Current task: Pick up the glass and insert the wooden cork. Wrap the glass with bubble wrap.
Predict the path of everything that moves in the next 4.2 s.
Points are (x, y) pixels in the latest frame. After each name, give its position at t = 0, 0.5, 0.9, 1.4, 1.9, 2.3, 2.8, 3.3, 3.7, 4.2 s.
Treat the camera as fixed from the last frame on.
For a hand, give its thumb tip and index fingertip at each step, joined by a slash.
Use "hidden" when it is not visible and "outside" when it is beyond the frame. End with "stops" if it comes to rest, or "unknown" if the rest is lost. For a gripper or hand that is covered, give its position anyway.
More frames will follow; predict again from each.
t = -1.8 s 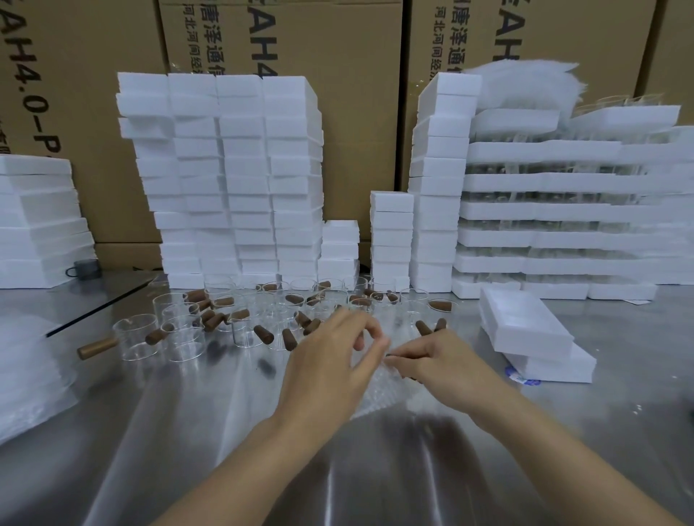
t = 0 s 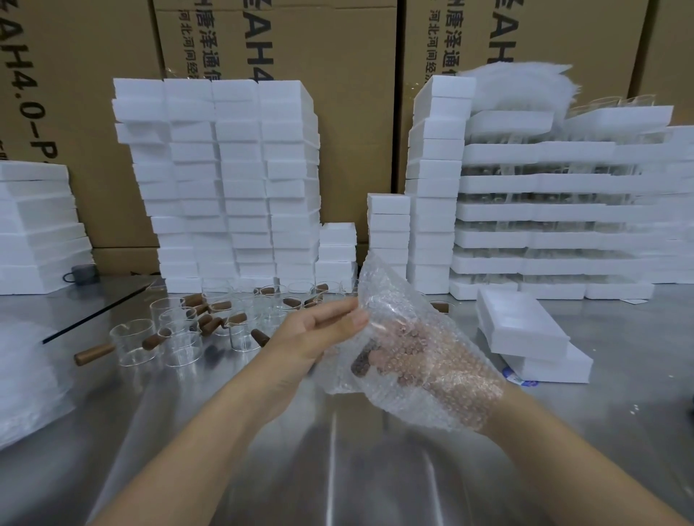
glass cup with wooden handle: hidden (376, 349) (340, 322) (353, 344) (357, 346) (368, 351) (359, 351) (347, 341) (343, 351) (347, 359)
bubble wrap bag: (410, 358) (404, 358) (367, 321) (371, 337) (363, 342) (371, 349) (361, 349) (345, 336) (343, 348) (347, 359)
left hand: (367, 308)/(367, 294) (371, 325)/(371, 312) (320, 287)/(336, 295) (356, 311)/(362, 314) (355, 309)/(360, 324) (372, 315)/(375, 331) (359, 311)/(369, 334) (336, 312)/(349, 321) (337, 305)/(363, 324) (350, 316)/(377, 334)

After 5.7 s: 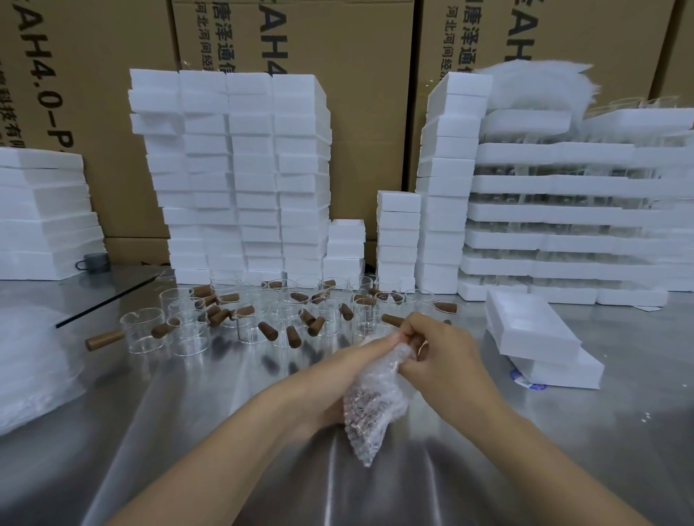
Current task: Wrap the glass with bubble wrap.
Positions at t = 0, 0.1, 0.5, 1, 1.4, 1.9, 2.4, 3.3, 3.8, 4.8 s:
glass cup with wooden handle: (376, 388) (374, 382) (358, 348) (359, 364) (346, 367) (310, 325) (304, 308) (370, 371) (361, 362) (367, 360)
bubble wrap bag: (375, 399) (373, 391) (356, 348) (357, 369) (344, 371) (310, 325) (304, 308) (368, 370) (358, 360) (362, 359)
white foam box base: (531, 324) (531, 324) (531, 324) (531, 324) (531, 324) (534, 312) (377, 380) (376, 396) (376, 389) (382, 389)
white foam box lid: (563, 370) (563, 370) (563, 370) (563, 370) (563, 370) (563, 370) (563, 370) (563, 370) (563, 370) (489, 274)
right hand: (402, 360)/(400, 352) (396, 354)/(398, 338) (364, 373)/(370, 333) (389, 365)/(388, 341) (407, 335)/(399, 314) (519, 327)/(527, 306) (428, 395)/(424, 388) (426, 399)/(417, 396) (426, 397)/(420, 394) (536, 291)/(530, 279)

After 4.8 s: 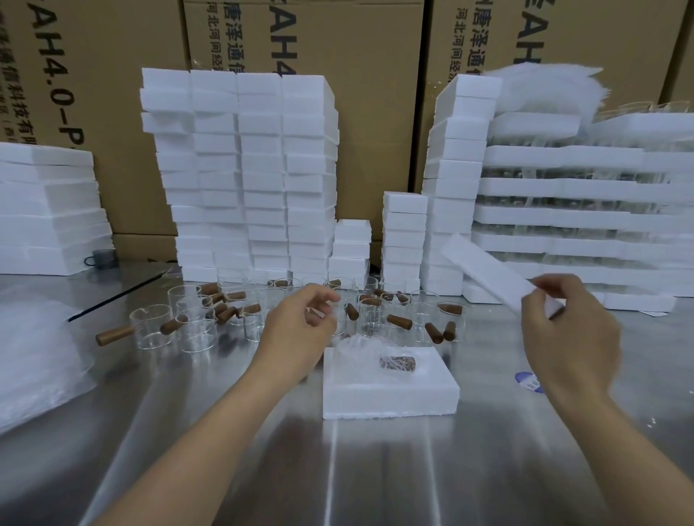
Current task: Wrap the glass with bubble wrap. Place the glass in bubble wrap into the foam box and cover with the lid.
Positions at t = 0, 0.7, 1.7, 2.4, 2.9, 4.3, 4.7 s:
white foam box base: (390, 384) (390, 384) (390, 384) (388, 399) (385, 400) (376, 368) (367, 359)
white foam box lid: (499, 277) (401, 299) (382, 352) (387, 354) (380, 353) (362, 313) (348, 287)
left hand: (331, 314)/(340, 297) (350, 277)/(339, 288) (335, 310)/(327, 342) (346, 326)/(338, 340) (349, 327)/(348, 353) (337, 304)/(339, 331) (326, 301)/(331, 329)
right hand: (544, 294)/(537, 282) (463, 284)/(473, 254) (433, 330)/(428, 317) (429, 328)/(433, 329) (422, 340)/(420, 361) (432, 308)/(426, 290) (426, 306)/(417, 286)

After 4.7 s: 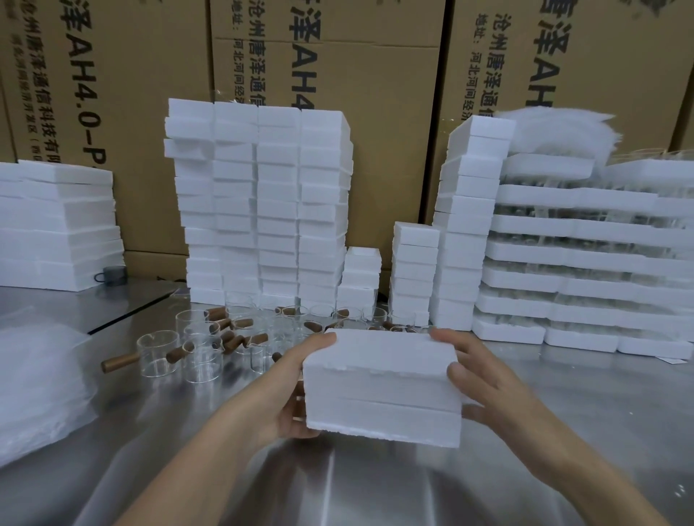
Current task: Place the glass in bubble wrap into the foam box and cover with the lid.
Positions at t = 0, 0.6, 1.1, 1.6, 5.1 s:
white foam box base: (383, 415) (375, 389) hidden hidden (420, 220)
white foam box lid: (382, 368) (374, 366) hidden hidden (421, 201)
left hand: (339, 341)/(341, 368) (310, 335)/(331, 380) unknown
right hand: (442, 353)/(432, 329) (428, 393)/(425, 307) unknown

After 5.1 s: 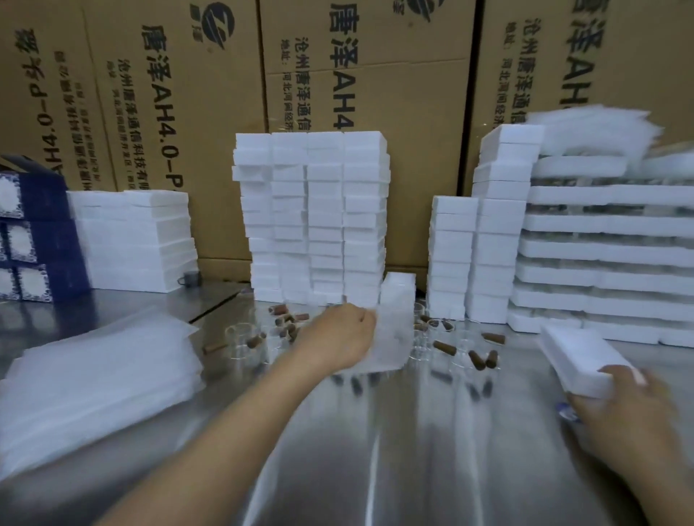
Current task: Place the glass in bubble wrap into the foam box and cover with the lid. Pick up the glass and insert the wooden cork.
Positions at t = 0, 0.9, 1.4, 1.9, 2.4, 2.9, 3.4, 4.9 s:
bubble wrap bag: hidden (405, 413) (423, 419) stops
glass cup with wooden handle: hidden (329, 349) (323, 346) (416, 310) (463, 333) (438, 331) (415, 357) (418, 313)

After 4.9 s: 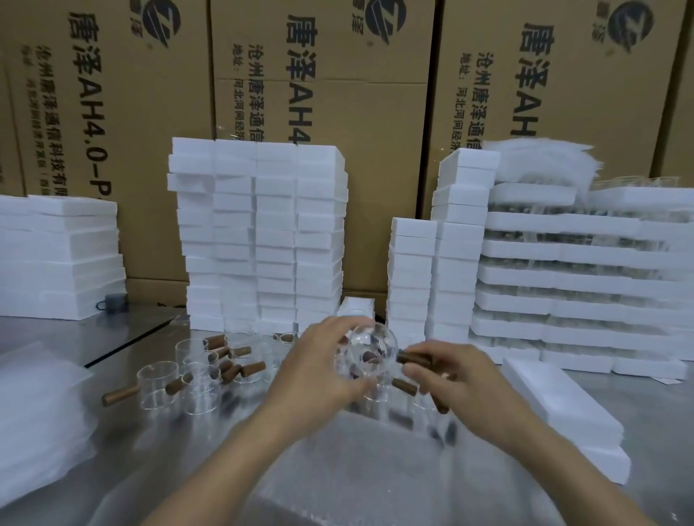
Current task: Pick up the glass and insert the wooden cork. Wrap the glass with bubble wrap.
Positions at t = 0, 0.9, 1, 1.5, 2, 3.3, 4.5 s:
bubble wrap bag: (352, 477) (352, 477) (352, 477) (352, 477) (352, 477) (386, 476) (392, 470)
glass cup with wooden handle: (370, 351) (416, 269) (413, 273) (399, 277) (403, 283) (447, 423) (421, 399)
left hand: (383, 383)/(381, 328) (420, 299)/(408, 235) (417, 294)/(403, 230) (405, 310)/(395, 258) (402, 316)/(388, 245) (413, 437)/(405, 460) (406, 407)/(405, 397)
right hand: (404, 367)/(397, 365) (451, 259)/(461, 303) (451, 258)/(458, 304) (413, 308)/(415, 260) (413, 309)/(414, 258) (434, 413)/(440, 414) (428, 385)/(419, 376)

